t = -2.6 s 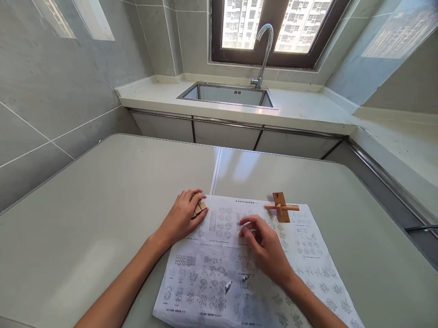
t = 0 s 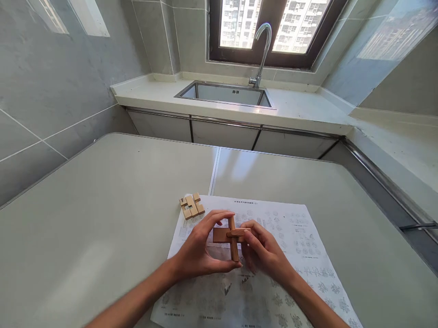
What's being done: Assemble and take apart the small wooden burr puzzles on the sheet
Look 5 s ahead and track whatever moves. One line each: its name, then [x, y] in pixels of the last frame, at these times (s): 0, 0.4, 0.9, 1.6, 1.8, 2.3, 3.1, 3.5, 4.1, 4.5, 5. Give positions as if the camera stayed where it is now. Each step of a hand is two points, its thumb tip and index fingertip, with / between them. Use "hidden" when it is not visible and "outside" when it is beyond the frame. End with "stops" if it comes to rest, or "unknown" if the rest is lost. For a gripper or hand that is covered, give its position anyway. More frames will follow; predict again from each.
brown flat puzzle plate with closed slot: [233, 241] [233, 238] [232, 238] [232, 240] [234, 245] [235, 245] [228, 224] [226, 227] [229, 228] [234, 229] [235, 229]
brown flat puzzle plate with notched slot: [237, 233] [236, 232] [236, 232] [236, 234] [238, 236] [238, 236] [245, 216] [241, 224] stops
brown flat puzzle plate marked 3: [223, 235] [223, 235] [222, 235] [223, 236] [224, 236] [224, 237] [227, 231] [220, 225] [226, 228] [231, 240] [231, 245]
left hand: [239, 267]/[236, 217] [238, 264]/[236, 216] [237, 262]/[235, 216] [234, 260]/[237, 218] [232, 259]/[239, 220] [234, 260]/[238, 220] [233, 245]/[225, 207] [217, 223]/[225, 209] [223, 231]/[227, 209] [234, 256]/[230, 212] [236, 268]/[233, 215]
right hand: [244, 232]/[239, 237] [243, 230]/[240, 232] [242, 229]/[238, 231] [243, 229]/[239, 232] [244, 228]/[240, 230] [245, 227]/[242, 231] [256, 216]/[256, 218] [247, 222]/[247, 223] [249, 224]/[246, 215] [238, 247]/[235, 226] [238, 244]/[233, 224]

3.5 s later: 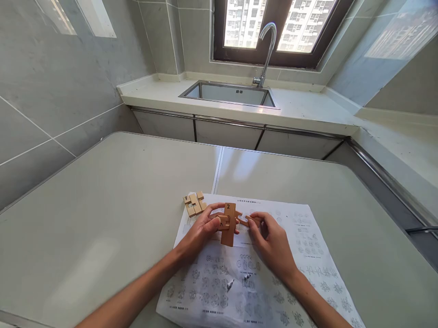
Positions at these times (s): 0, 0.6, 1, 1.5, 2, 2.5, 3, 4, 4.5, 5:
brown flat puzzle plate with closed slot: [229, 224] [232, 225] [237, 226] [237, 226] [239, 226] [238, 226] [238, 213] [271, 206] [253, 211] [248, 213]
brown flat puzzle plate marked 3: [223, 221] [229, 225] [233, 237] [234, 241] [236, 246] [236, 251] [222, 231] [234, 232] [246, 244] [245, 235]
left hand: [220, 219]/[228, 206] [226, 227]/[230, 207] [237, 252]/[233, 210] [239, 263]/[235, 212] [240, 273]/[237, 214] [240, 285]/[237, 217] [233, 239]/[244, 222] [235, 243]/[229, 252] [240, 238]/[230, 241] [243, 230]/[248, 213]
right hand: [249, 220]/[250, 221] [251, 222]/[249, 213] [240, 244]/[237, 223] [240, 241]/[236, 221] [241, 240]/[237, 222] [243, 240]/[239, 225] [241, 227]/[237, 210] [270, 213]/[269, 209] [257, 213]/[256, 217] [258, 213]/[249, 210]

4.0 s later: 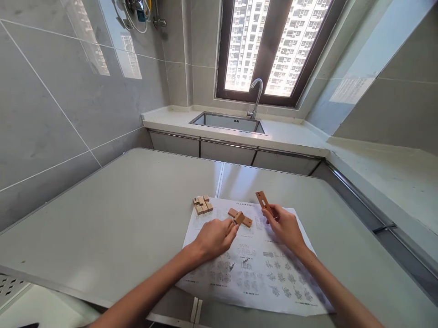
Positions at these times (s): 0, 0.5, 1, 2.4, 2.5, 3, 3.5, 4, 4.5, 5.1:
brown flat puzzle plate with closed slot: [265, 204] [254, 209] [252, 210] [212, 209] stops
brown flat puzzle plate with notched slot: [241, 218] [241, 218] [244, 217] [211, 214] stops
brown flat puzzle plate marked 3: [237, 221] [249, 231] [251, 225] [215, 225] stops
left hand: [238, 229]/[232, 239] [241, 227]/[233, 230] [243, 223]/[247, 210] [205, 197]/[203, 191] [204, 191]/[202, 188] [201, 187]/[199, 188] [203, 187]/[199, 188] [209, 198]/[204, 193] [212, 205]/[207, 194] [211, 204]/[205, 193]
right hand: [264, 209]/[264, 209] [255, 210]/[254, 215] [255, 211]/[248, 209] [255, 214]/[250, 214] stops

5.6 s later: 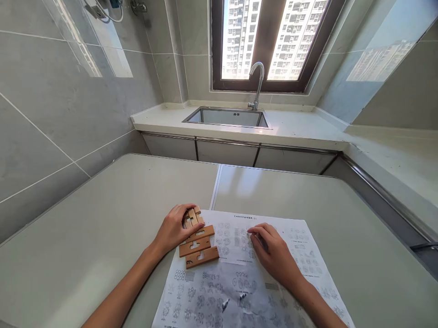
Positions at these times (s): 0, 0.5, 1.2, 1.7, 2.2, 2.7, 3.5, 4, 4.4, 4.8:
pale notched wooden block with number mark: [187, 220] [187, 220] [181, 213] [225, 249] [239, 255] [235, 250] [253, 274] [251, 268] [248, 263] [248, 262]
pale notched wooden block: [198, 215] [198, 216] [194, 208] [240, 246] [252, 252] [252, 251] [263, 241] stops
pale wooden block with narrow notch: [193, 217] [193, 218] [187, 210] [233, 246] [246, 254] [241, 243] stops
left hand: [202, 223]/[196, 208] [202, 223]/[196, 208] [197, 212]/[190, 202] [242, 265]/[241, 234] [255, 272]/[257, 244] [237, 272]/[238, 239] [266, 315]/[257, 255] [264, 307]/[253, 253] [261, 298]/[251, 249] [262, 298]/[251, 249]
right hand: [254, 236]/[248, 235] [253, 236]/[248, 235] [254, 236]/[248, 236] [255, 234]/[248, 234] [259, 233]/[252, 234] [251, 268]/[248, 239] [262, 251]/[261, 228] [259, 248]/[256, 225] stops

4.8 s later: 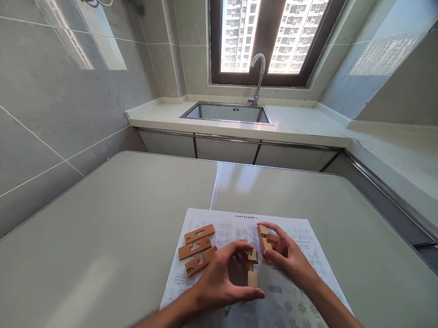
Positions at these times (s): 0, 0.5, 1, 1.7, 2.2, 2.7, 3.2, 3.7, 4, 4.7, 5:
pale notched wooden block with number mark: [253, 267] [248, 259] [248, 255] [248, 256] [250, 264] [256, 257] [260, 246] [267, 229] [267, 235] [257, 256] [251, 256]
pale notched wooden block: [264, 241] [266, 241] [266, 243] [264, 243] [259, 262] [247, 254] [247, 252] [243, 238] [244, 244] [249, 247] [254, 267]
left hand: [267, 305]/[254, 251] [262, 290]/[250, 243] [261, 284]/[250, 239] [261, 286]/[250, 240] [264, 291]/[257, 248] [243, 245]/[247, 270] [252, 251]/[247, 272] [249, 248]/[249, 242] [252, 253]/[246, 229] [263, 274]/[256, 242] [265, 282]/[257, 246]
right hand: [264, 249]/[256, 225] [266, 248]/[256, 224] [266, 256]/[254, 229] [267, 253]/[258, 262] [267, 278]/[266, 290] [255, 270]/[257, 275] [254, 265]/[256, 262] [270, 237]/[264, 222] [273, 234]/[263, 237] [266, 246]/[257, 258] [259, 252]/[262, 257]

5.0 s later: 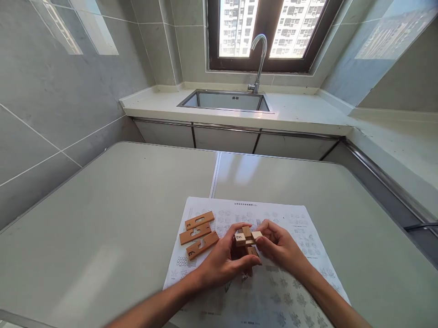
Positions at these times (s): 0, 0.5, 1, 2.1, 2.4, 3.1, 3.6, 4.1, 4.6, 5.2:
pale notched wooden block with number mark: [248, 239] [249, 245] [248, 240] [240, 227] [242, 229] [242, 229] [240, 228] [241, 229] [240, 236] [247, 249]
pale notched wooden block: [250, 249] [254, 260] [255, 257] [246, 239] [247, 241] [247, 241] [245, 238] [246, 239] [248, 248] [256, 267]
pale wooden block with narrow notch: hidden [242, 228] hidden [255, 230] [262, 237] [262, 234] [257, 226] [256, 231] [250, 238] [255, 252]
left hand: [261, 260]/[254, 230] [265, 278]/[259, 239] [262, 273]/[256, 232] [257, 253]/[244, 221] [259, 257]/[246, 221] [260, 257]/[247, 221] [259, 253]/[245, 220] [252, 250]/[246, 220] [254, 256]/[252, 225] [264, 281]/[261, 238]
right hand: [256, 234]/[259, 239] [254, 238]/[260, 246] [258, 230]/[252, 233] [252, 242]/[253, 219] [263, 249]/[252, 224] [259, 250]/[253, 225] [262, 227]/[254, 215] [259, 235]/[254, 228] [259, 247]/[248, 237] [265, 258]/[251, 245]

